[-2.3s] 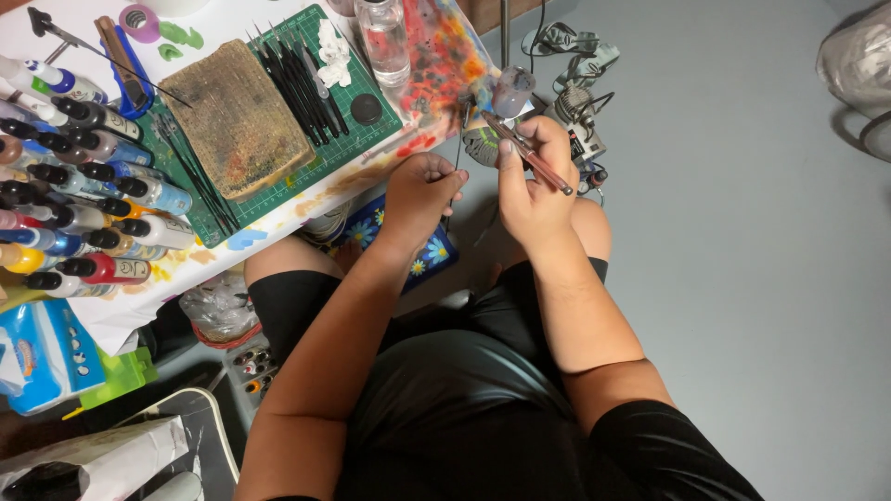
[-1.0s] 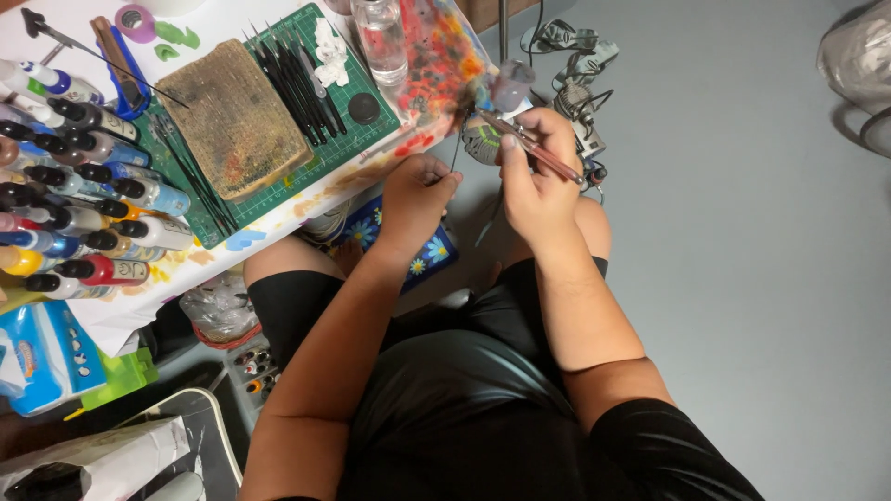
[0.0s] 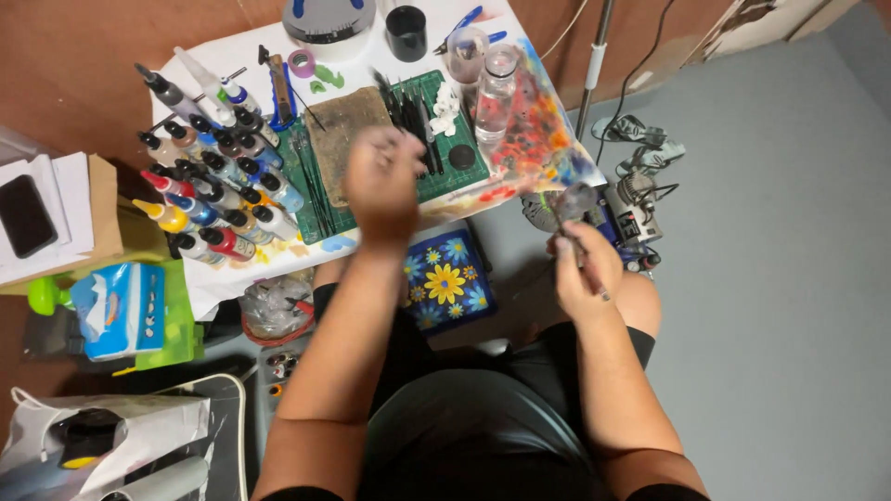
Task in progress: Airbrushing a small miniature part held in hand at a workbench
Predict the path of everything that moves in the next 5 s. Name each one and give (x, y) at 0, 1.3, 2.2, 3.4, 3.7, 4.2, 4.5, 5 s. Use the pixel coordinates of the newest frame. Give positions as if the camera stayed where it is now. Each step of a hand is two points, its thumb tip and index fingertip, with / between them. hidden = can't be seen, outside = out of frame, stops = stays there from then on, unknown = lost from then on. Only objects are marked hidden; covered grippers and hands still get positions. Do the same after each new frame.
red-handled airbrush with paint cup: (576, 248) (559, 268) (558, 270) (607, 211) (603, 203) (589, 200) stops
thin stick with dark miniature part: (390, 106) (356, 82) stops
thin stick with small L-shaped miniature part: (294, 92) (294, 92) (295, 84) (501, 166) stops
left hand: (407, 132)/(410, 139) (334, 127)/(320, 117) (305, 104)/(309, 95) (480, 176)/(482, 173) stops
right hand: (561, 238)/(564, 225) (543, 252)/(542, 250) (545, 267)/(552, 257) (596, 202)/(607, 185) (591, 194)/(600, 179) (578, 192)/(589, 183) stops

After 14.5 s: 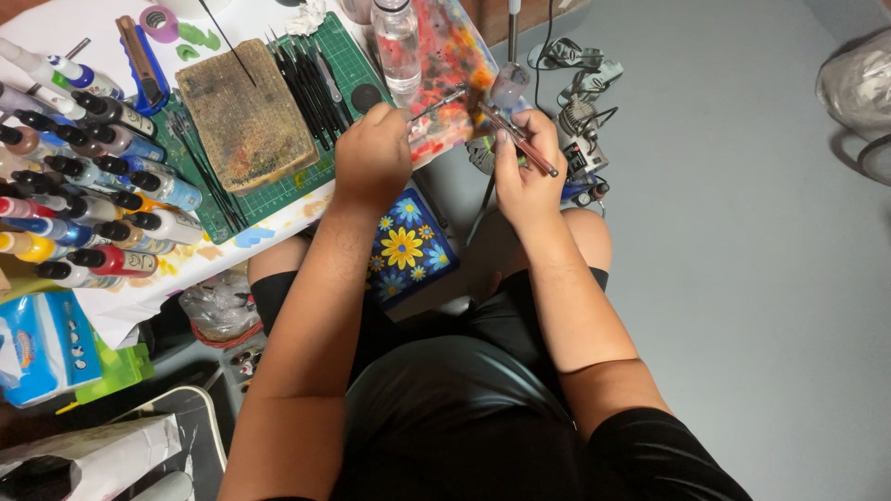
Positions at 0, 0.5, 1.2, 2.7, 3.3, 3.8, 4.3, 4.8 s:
red-handled airbrush with paint cup: (518, 139) (523, 143) (522, 137) (508, 145) (516, 141) (577, 138) (590, 126) (587, 144)
thin stick with small L-shaped miniature part: (425, 113) (425, 107) (430, 111) (460, 154) (460, 157) (453, 116) (458, 109) (461, 126)
left hand: (402, 121)/(409, 123) (404, 120)/(411, 116) (411, 127)/(417, 122) (463, 161)/(465, 160) (459, 167)/(464, 163) (438, 130)/(442, 119) (443, 121)/(447, 114) (448, 132)/(451, 127)
right hand: (506, 131)/(517, 119) (512, 135)/(525, 115) (509, 130)/(522, 116) (497, 138)/(509, 127) (504, 133)/(515, 122) (563, 131)/(571, 106) (566, 120)/(572, 94) (562, 134)/(573, 117)

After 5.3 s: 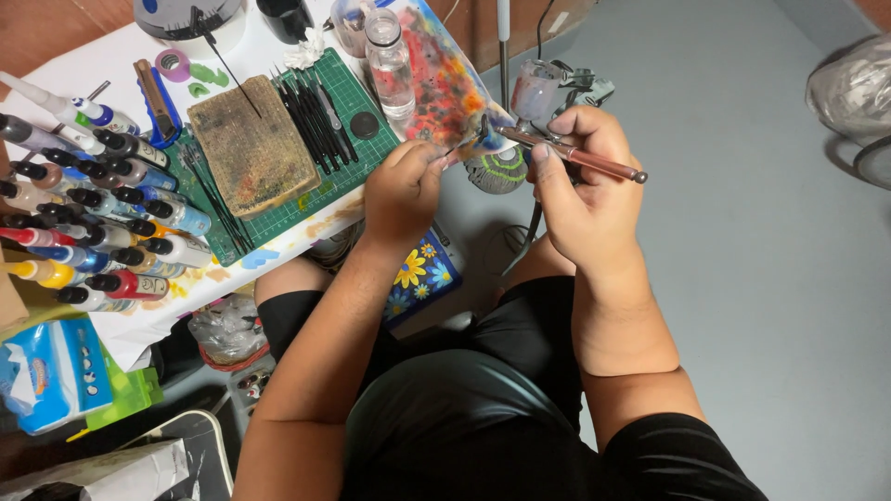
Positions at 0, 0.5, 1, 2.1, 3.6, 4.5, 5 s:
red-handled airbrush with paint cup: (567, 152) (565, 145) (562, 146) (563, 162) (532, 179) (520, 179) (520, 177)
thin stick with small L-shaped miniature part: (454, 147) (452, 151) (453, 152) (453, 160) (465, 166) stops
left hand: (441, 156)/(444, 152) (438, 156)/(443, 153) (438, 157)/(443, 154) (443, 169)/(443, 169) (467, 189)/(466, 184) (466, 187)/(465, 186) (466, 178)/(468, 180)
right hand: (542, 147)/(551, 131) (541, 138)/(550, 122) (540, 136)/(549, 120) (548, 153)/(559, 140) (515, 166)/(530, 152) (504, 170)/(520, 157) (505, 168)/(519, 156)

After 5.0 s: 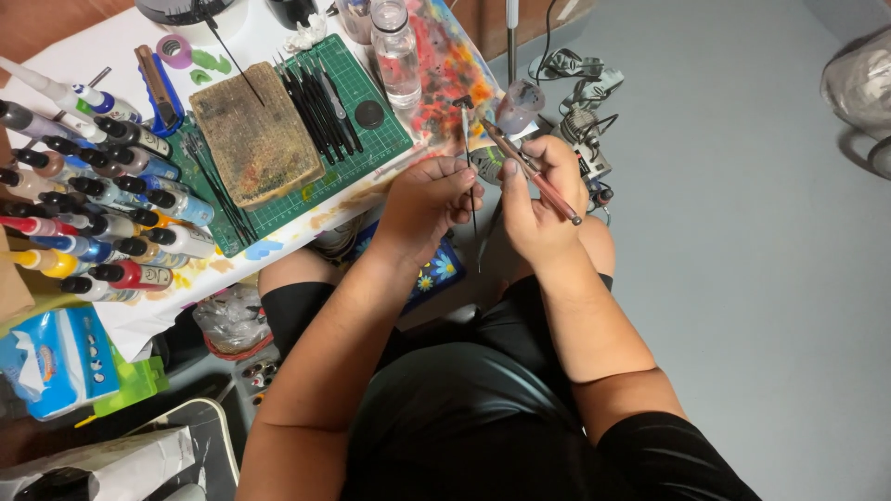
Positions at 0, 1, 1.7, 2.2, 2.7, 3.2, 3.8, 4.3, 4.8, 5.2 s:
red-handled airbrush with paint cup: (529, 170) (529, 168) (533, 165) (533, 167) (533, 166) (538, 168) (543, 171) (531, 166) (552, 185) (543, 188)
left hand: (474, 170)/(475, 172) (468, 176)/(475, 175) (468, 176)/(476, 175) (470, 179)/(474, 172) (463, 180)/(469, 171) (459, 181)/(464, 170) (465, 182)/(470, 173) (466, 181)/(471, 176) (462, 190)/(472, 186) (458, 187)/(469, 183)
right hand: (514, 161)/(529, 148) (513, 159)/(527, 146) (519, 155)/(536, 142) (517, 154)/(534, 141) (518, 155)/(535, 144) (524, 153)/(538, 140) (530, 157)/(542, 140) (519, 158)/(535, 146) (538, 176)/(557, 155) (527, 177)/(542, 166)

